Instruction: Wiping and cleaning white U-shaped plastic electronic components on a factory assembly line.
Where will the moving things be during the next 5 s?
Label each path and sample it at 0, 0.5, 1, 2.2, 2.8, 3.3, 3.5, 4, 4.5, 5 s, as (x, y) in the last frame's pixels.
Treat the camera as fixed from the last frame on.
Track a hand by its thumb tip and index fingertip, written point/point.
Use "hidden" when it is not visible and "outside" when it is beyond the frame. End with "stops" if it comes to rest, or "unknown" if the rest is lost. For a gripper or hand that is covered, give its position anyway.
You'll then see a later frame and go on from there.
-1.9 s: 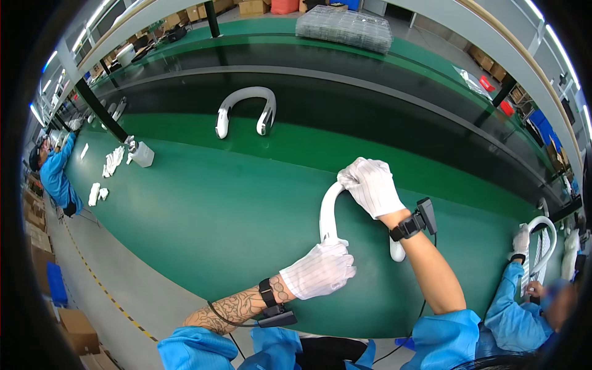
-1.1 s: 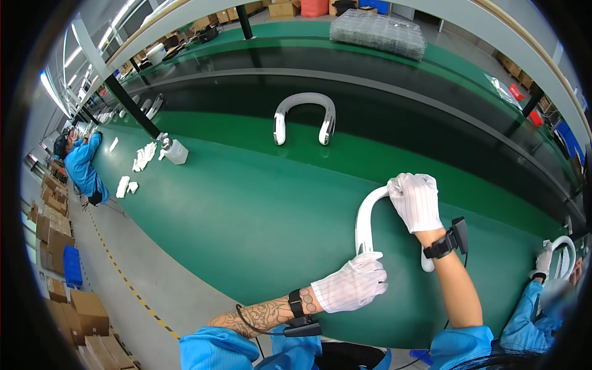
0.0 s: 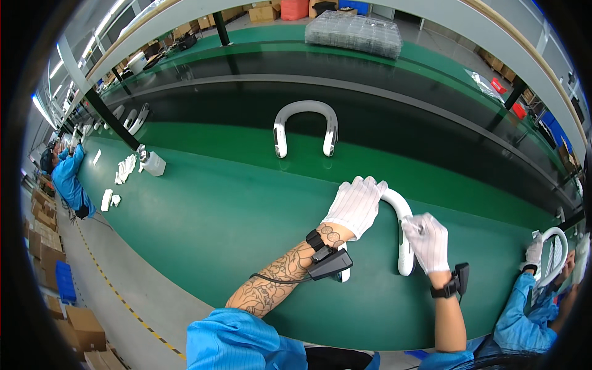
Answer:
white U-shaped neck fan: (306, 106) (306, 106) (306, 106) (323, 93) (196, 265) (240, 308) (227, 298) (229, 289) stops
small white wiping cloth: (407, 225) (399, 267) (392, 273) (406, 192) (409, 187) (408, 177) (315, 210) (247, 220) (246, 230) (246, 226)
left hand: (372, 203)/(377, 187) (358, 202)/(374, 188) (356, 201)/(373, 187) (331, 106)/(329, 104) (215, 243)/(217, 235) (238, 273)/(226, 263) (247, 262)/(233, 234) stops
right hand: (405, 225)/(412, 223) (394, 264)/(402, 263) (388, 274)/(396, 271) (405, 191)/(405, 183) (409, 183)/(406, 179) (404, 176)/(404, 168) (314, 213)/(315, 205) (250, 222)/(250, 217) (251, 233)/(251, 229) (251, 228)/(251, 224)

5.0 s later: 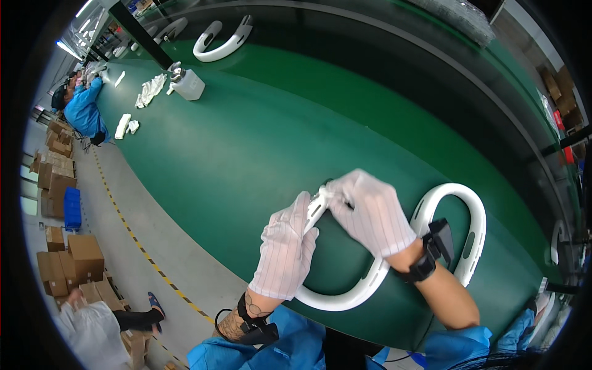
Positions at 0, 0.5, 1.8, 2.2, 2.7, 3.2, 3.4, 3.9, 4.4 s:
white U-shaped neck fan: (326, 302) (326, 304) (350, 295) (327, 302) (325, 308) stops
small white wiping cloth: (327, 193) (332, 192) (354, 185) (337, 189) (321, 201) (325, 190) (324, 189) (322, 192) (321, 200)
left hand: (309, 234)/(303, 192) (311, 235)/(304, 195) (337, 204)/(340, 183) (321, 205)/(324, 179) (307, 237)/(298, 198) (310, 232)/(303, 191) stops
right hand: (335, 197)/(335, 191) (336, 201)/(337, 197) (351, 185)/(355, 182) (341, 188)/(342, 182) (328, 202)/(327, 198) (330, 195)/(331, 193) (330, 199)/(331, 195) (329, 200)/(330, 197) (326, 206)/(328, 204)

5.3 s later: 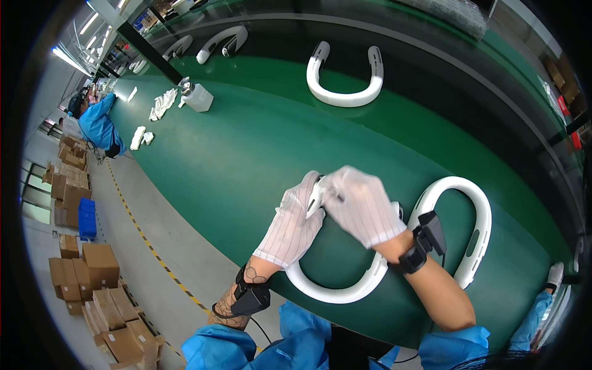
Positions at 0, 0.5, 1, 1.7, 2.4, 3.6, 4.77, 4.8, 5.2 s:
white U-shaped neck fan: (326, 295) (326, 295) (327, 295) (327, 295) (324, 291) (310, 285) (331, 290) (330, 287) (328, 260)
small white wiping cloth: (321, 188) (319, 193) (320, 190) (321, 187) (317, 190) (308, 177) (387, 204) (389, 208) (414, 229)
left hand: (319, 213)/(314, 174) (319, 213)/(314, 174) (318, 212)/(313, 172) (317, 212)/(315, 172) (317, 211)/(313, 169) (306, 203)/(302, 164) (301, 249)/(300, 223) (304, 254)/(302, 228) (289, 245)/(285, 226)
right hand: (328, 194)/(328, 193) (331, 191)/(325, 188) (331, 190)/(328, 187) (326, 184)/(328, 184) (323, 188)/(322, 185) (311, 179)/(313, 176) (384, 208)/(380, 184) (388, 211)/(383, 186) (412, 230)/(406, 208)

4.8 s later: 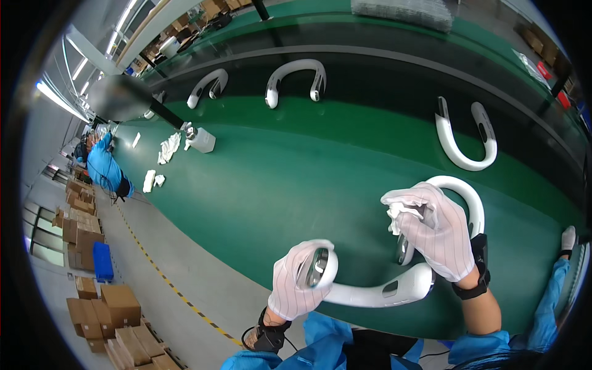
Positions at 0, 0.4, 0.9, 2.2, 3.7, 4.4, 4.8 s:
white U-shaped neck fan: (356, 296) (354, 274) (354, 181) (447, 88) stops
white U-shaped neck fan: (475, 166) (475, 166) (475, 166) (501, 172) (400, 272) (378, 263) (369, 261)
small white wiping cloth: (400, 215) (426, 229) (486, 217) (485, 217) (467, 282) (428, 285) (423, 277)
left hand: (327, 270)/(322, 246) (312, 264)/(306, 247) (317, 156)/(293, 136) (496, 174)/(499, 159) (431, 296)/(444, 271) (413, 287)/(426, 263) (402, 289)/(416, 261)
right hand: (398, 218)/(390, 196) (424, 231)/(415, 212) (490, 209)/(484, 203) (492, 211)/(496, 196) (461, 287)/(471, 282) (436, 284)/(444, 280) (427, 281)/(434, 273)

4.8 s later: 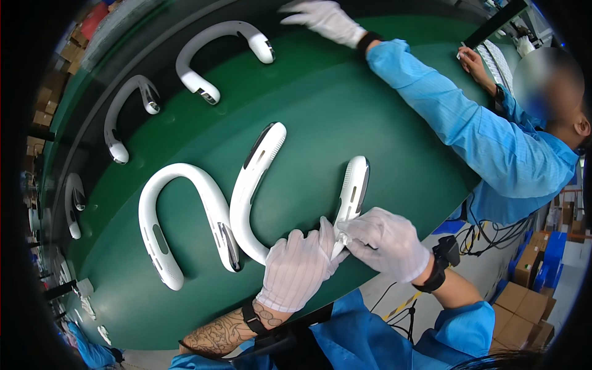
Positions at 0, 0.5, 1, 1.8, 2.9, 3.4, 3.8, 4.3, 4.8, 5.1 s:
white U-shaped neck fan: (281, 262) (270, 270) (253, 290) (244, 295) (230, 285) (226, 286) (228, 285) (213, 289) (218, 289) (215, 286)
small white wiping cloth: (343, 233) (339, 222) (350, 215) (327, 229) (272, 278) (265, 276) (255, 284) (254, 268) (249, 294) (251, 262)
left hand: (340, 256)/(323, 222) (328, 269)/(309, 232) (323, 255)/(319, 228) (313, 255)/(315, 225) (275, 286)/(257, 267) (268, 287)/(249, 280) (258, 291)/(242, 278) (222, 304)/(208, 287) (224, 306)/(210, 294) (224, 303)/(211, 291)
right hand: (353, 231)/(350, 220) (344, 232)/(340, 222) (350, 223)/(353, 210) (330, 243)/(331, 225) (278, 277)/(269, 271) (268, 281)/(260, 276) (262, 283)/(248, 282) (257, 272)/(254, 269) (249, 290)/(246, 288) (250, 266)/(247, 259)

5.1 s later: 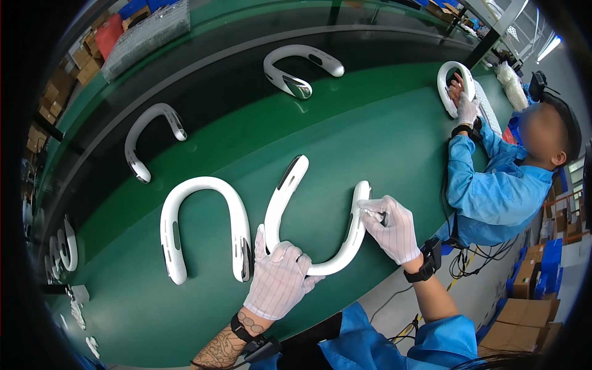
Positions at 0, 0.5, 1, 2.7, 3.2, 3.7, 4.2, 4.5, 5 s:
white U-shaped neck fan: (301, 266) (294, 267) (286, 268) (300, 273) (300, 279) (302, 278) (306, 282) (299, 278) (302, 279)
small white wiping cloth: (368, 211) (354, 212) (347, 220) (387, 197) (362, 197) (358, 231) (358, 255) (364, 196) (360, 226)
left hand: (315, 281)/(304, 267) (319, 276)/(311, 266) (314, 279)/(304, 273) (291, 253)/(283, 249) (297, 292)/(296, 282) (326, 289)/(319, 274) (320, 293)/(319, 276) (313, 295)/(316, 274) (303, 297)/(311, 275)
right hand: (364, 218)/(366, 208) (354, 221)/(358, 214) (344, 228)/(347, 217) (388, 194)/(389, 186) (359, 202)/(363, 194) (352, 233)/(355, 225) (353, 254)/(353, 248) (360, 202)/(359, 200) (359, 238)/(358, 231)

